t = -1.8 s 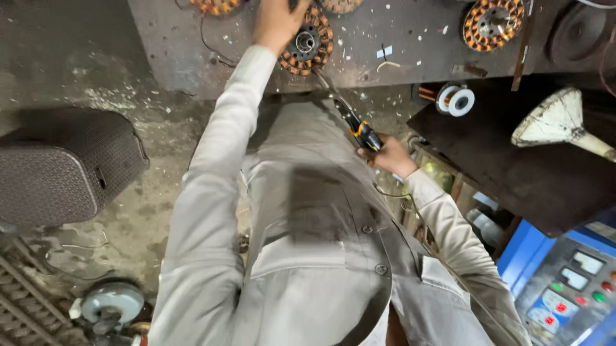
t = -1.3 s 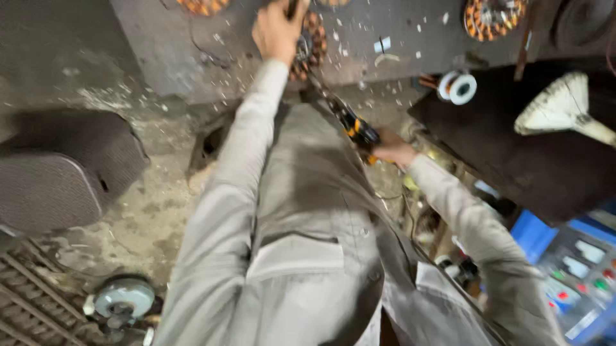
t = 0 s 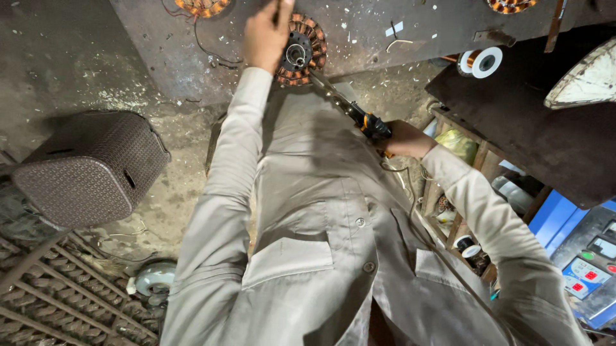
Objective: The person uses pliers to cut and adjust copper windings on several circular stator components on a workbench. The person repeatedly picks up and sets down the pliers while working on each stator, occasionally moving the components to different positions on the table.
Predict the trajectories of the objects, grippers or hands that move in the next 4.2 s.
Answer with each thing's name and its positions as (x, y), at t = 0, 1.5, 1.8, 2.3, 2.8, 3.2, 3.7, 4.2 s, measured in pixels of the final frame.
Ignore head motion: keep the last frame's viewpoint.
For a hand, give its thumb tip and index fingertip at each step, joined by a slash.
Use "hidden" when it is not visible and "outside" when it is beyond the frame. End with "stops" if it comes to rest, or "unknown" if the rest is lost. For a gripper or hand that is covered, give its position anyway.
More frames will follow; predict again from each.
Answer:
black and orange soldering iron: (362, 119) (361, 116) (367, 106) (367, 93) (345, 107) (352, 112) (339, 96) (347, 119)
flat metal blade tool: (277, 12) (261, 6) (262, 5) (269, 3) (268, 7) (268, 10) outside (263, 0)
right hand: (377, 148)/(381, 147) (375, 138)/(373, 128) (383, 135)/(382, 126) (384, 121)/(388, 115) (354, 125)/(359, 120) (363, 138)/(364, 128) (346, 116)/(353, 107) (360, 145)/(359, 135)

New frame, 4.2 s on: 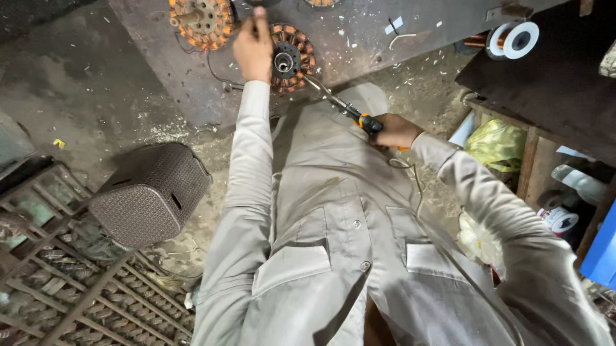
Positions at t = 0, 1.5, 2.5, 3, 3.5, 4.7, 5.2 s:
black and orange soldering iron: (357, 117) (352, 108) (344, 98) (356, 118) (355, 106) (342, 117) (350, 104)
flat metal blade tool: (252, 21) (260, 26) (252, 21) (248, 29) (260, 30) (251, 24) (247, 27)
left hand: outside (273, 5)/(266, 17) outside/(256, 6) (261, 2)/(256, 9) (270, 4)/(265, 15) (270, 12)/(265, 33) (262, 15)/(261, 32)
right hand: (373, 141)/(373, 131) (368, 125)/(369, 118) (355, 120)/(365, 106) (368, 142)/(371, 127) (365, 129)/(367, 126) (347, 131)/(355, 123) (359, 129)/(365, 118)

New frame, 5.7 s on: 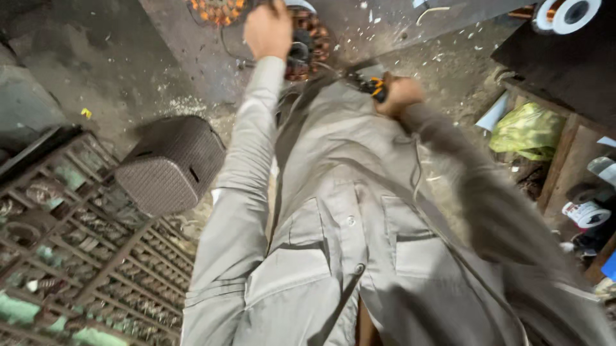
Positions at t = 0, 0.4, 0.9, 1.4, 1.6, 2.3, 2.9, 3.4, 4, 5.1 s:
black and orange soldering iron: (366, 86) (367, 94) (365, 82) (385, 71) (382, 66) (381, 77) (359, 68) (394, 46) (337, 7) (384, 49)
flat metal blade tool: (264, 4) outside outside outside (258, 10) outside outside (218, 5) hidden outside
left hand: outside/(270, 6) outside/(266, 1) outside outside outside outside outside/(249, 2) outside outside outside
right hand: (368, 96)/(377, 78) (382, 122)/(386, 107) (373, 93)/(382, 80) (397, 101)/(402, 82) (393, 95)/(403, 89) (386, 95)/(389, 99) (366, 95)/(372, 94) (396, 85)/(407, 52) (363, 62)/(381, 8) (394, 80)/(407, 68)

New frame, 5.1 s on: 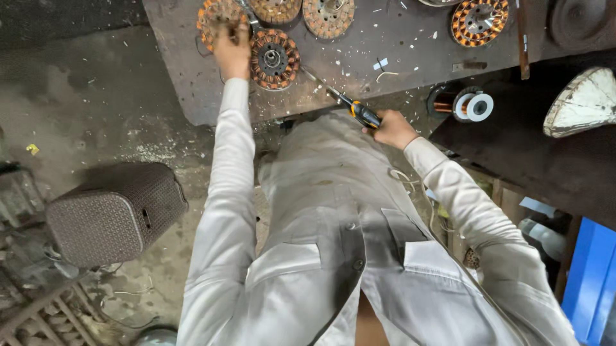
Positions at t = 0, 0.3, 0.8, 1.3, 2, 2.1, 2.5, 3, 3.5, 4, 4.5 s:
black and orange soldering iron: (354, 109) (349, 112) (350, 93) (348, 90) (344, 100) (347, 93) (346, 94) (336, 103) (342, 107) (341, 102) (341, 94)
flat metal blade tool: (246, 13) (248, 16) (246, 21) (243, 40) (242, 44) (243, 42) (240, 47) (238, 53) (240, 51) (240, 50) (243, 38)
left hand: (244, 10)/(235, 6) (252, 11)/(256, 21) (247, 11)/(251, 22) (241, 14)/(241, 23) (239, 14)/(240, 22) (239, 11)/(236, 18) (238, 20)/(236, 24) (236, 26)/(231, 31) (238, 24)/(238, 31) (239, 24)/(235, 30) (239, 17)/(236, 23)
right hand: (363, 132)/(372, 125) (359, 134)/(368, 128) (358, 112)/(367, 90) (360, 113)/(366, 105) (367, 118)/(375, 110) (373, 113)/(380, 104) (364, 110)/(377, 104) (354, 116)/(353, 108) (377, 128)/(375, 123) (368, 117)/(366, 109) (368, 113)/(372, 102)

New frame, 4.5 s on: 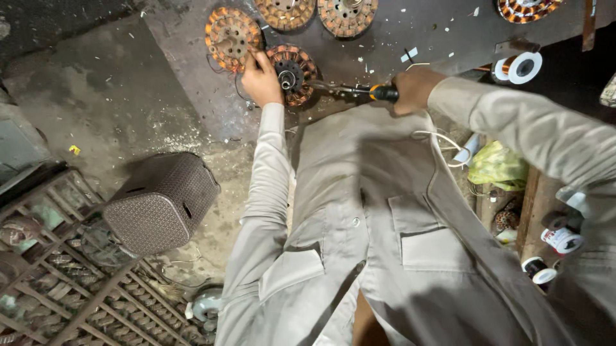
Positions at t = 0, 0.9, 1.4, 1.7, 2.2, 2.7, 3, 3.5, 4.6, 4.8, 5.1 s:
black and orange soldering iron: (367, 92) (371, 92) (370, 94) (368, 96) (368, 90) (368, 86) (366, 90) (373, 115) (378, 122) (383, 122) (372, 131)
flat metal blade tool: (259, 53) (258, 58) (258, 59) (258, 62) (258, 60) (258, 57) (257, 50) (260, 51) (280, 65) (278, 68) (290, 59)
left hand: (253, 33)/(250, 35) (253, 37)/(247, 41) (250, 37)/(248, 40) (249, 35)/(250, 39) (252, 33)/(255, 40) (251, 31)/(251, 32) (250, 28)/(249, 28) (251, 29)/(250, 28) (281, 43)/(286, 52) (277, 47)/(278, 51) (296, 38)/(294, 55)
right hand: (397, 114)/(401, 98) (401, 110)/(405, 98) (397, 106)/(394, 93) (395, 109)/(392, 91) (389, 103)/(392, 88) (400, 105)/(399, 85) (378, 111)/(391, 94) (388, 141)/(386, 122) (385, 142)/(378, 127) (386, 145)/(386, 137) (378, 151)/(382, 140)

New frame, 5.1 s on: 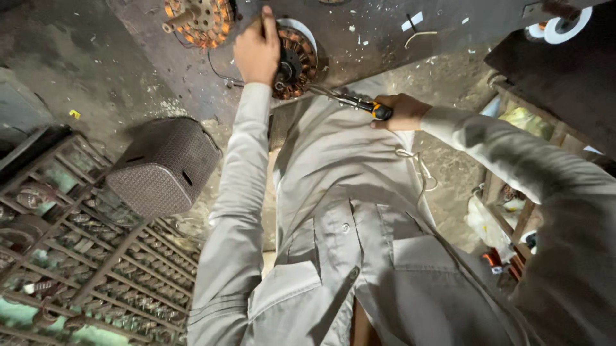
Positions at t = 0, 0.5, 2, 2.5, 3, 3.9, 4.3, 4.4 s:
black and orange soldering iron: (366, 105) (364, 114) (361, 120) (358, 117) (351, 118) (350, 116) (349, 105) (354, 106)
flat metal blade tool: (263, 25) (254, 27) hidden (259, 30) (249, 39) (247, 33) (244, 36) (240, 42)
right hand: (371, 128)/(378, 115) (369, 137)/(372, 122) (367, 148)/(365, 132) (361, 144)/(359, 129) (353, 138)/(357, 126) (353, 137)/(361, 122) (354, 124)/(355, 104) (361, 130)/(360, 108)

